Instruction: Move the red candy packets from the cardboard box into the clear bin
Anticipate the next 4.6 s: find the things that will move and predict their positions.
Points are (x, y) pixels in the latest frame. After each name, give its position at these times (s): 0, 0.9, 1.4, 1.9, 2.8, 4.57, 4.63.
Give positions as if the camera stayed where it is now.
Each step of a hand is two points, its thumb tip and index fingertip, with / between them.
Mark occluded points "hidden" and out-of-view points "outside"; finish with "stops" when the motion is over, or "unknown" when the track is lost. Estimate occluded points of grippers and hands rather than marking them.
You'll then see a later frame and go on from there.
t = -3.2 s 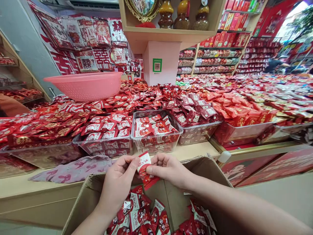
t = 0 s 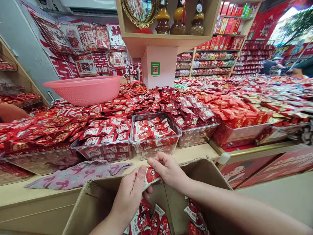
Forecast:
red and white candy packet: (151, 176) (144, 175) (146, 168) (161, 155) hidden hidden hidden
red and white candy packet: hidden hidden hidden hidden hidden (143, 208) (143, 191)
left hand: (148, 168)/(154, 179) (146, 165)/(141, 158) (145, 166)/(144, 160) (144, 172)/(142, 158) (142, 174)/(147, 169) (136, 170)/(143, 167) (137, 170)/(144, 170)
right hand: (148, 161)/(155, 168) (149, 168)/(153, 166) (153, 165)/(157, 168) (161, 143)/(161, 144) (163, 125)/(161, 125) (149, 224)/(146, 207) (148, 209)/(144, 192)

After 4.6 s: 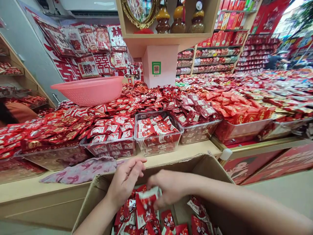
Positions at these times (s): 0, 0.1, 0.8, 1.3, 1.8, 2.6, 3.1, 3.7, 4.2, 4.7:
red and white candy packet: (148, 199) (148, 183) (152, 165) (149, 158) (151, 168) (155, 125) hidden hidden hidden hidden
left hand: (140, 164)/(147, 162) (142, 164)/(148, 165) (147, 160)/(153, 163) (150, 161)/(142, 149) (152, 166)/(150, 158) (144, 162)/(143, 158) (147, 167)/(150, 165) (147, 165)/(151, 165) (146, 165)/(149, 166) (145, 166)/(148, 166)
right hand: (154, 212)/(150, 198) (153, 199)/(148, 184) (156, 158)/(158, 166) (155, 154)/(156, 148) (152, 164)/(152, 159) (160, 124)/(155, 124) unknown

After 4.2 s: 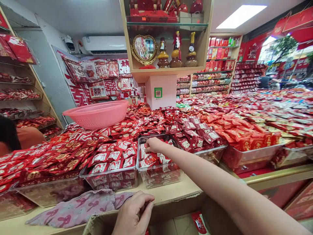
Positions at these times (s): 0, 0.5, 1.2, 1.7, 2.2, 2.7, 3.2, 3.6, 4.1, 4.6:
left hand: (153, 203)/(156, 205) (152, 204)/(155, 205) (152, 205)/(155, 206) (151, 205)/(154, 206) (151, 206)/(155, 208) (153, 204)/(156, 204) (154, 204)/(157, 203) (147, 181)/(151, 174) (159, 162)/(160, 165) (160, 161)/(163, 161)
right hand: (146, 153)/(148, 150) (156, 144)/(158, 144) (148, 154)/(150, 156) (148, 154)/(145, 154) (147, 148)/(147, 148) (157, 155)/(157, 155) outside (167, 157)/(164, 157) (170, 161)/(167, 160) (171, 157)/(166, 157)

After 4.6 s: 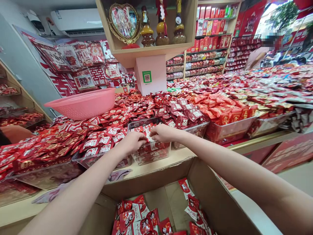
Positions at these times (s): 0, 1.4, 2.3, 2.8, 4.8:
left hand: (145, 141)/(149, 142) (133, 177)/(138, 167) (136, 168)/(136, 166) (132, 170)/(133, 162) (129, 167)/(133, 166)
right hand: (155, 137)/(151, 138) (141, 222)/(148, 221) (148, 161)/(150, 179) (145, 164)/(149, 184) (139, 126)/(142, 126)

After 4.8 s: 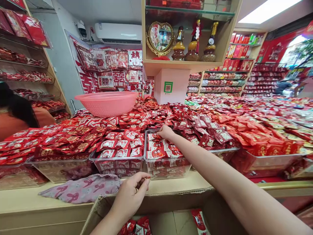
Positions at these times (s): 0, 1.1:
right hand: (158, 134)/(160, 134) (168, 131)/(171, 129)

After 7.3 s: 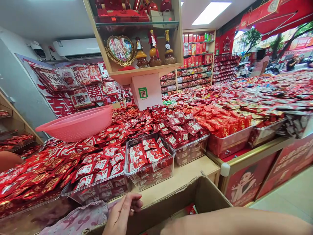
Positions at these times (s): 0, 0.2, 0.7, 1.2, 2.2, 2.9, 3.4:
red and white candy packet: hidden (148, 223) (157, 210) stops
left hand: (132, 197)/(142, 199) (131, 204)/(148, 209) (152, 203)/(152, 222) (162, 212)/(154, 187) (157, 208)/(150, 188) (159, 209)/(150, 190) (160, 211)/(152, 190)
right hand: outside (148, 221)/(146, 217) (151, 189)/(162, 200) (151, 192)/(155, 199) (152, 187)/(161, 198) (153, 187)/(163, 197) (152, 190)/(164, 199)

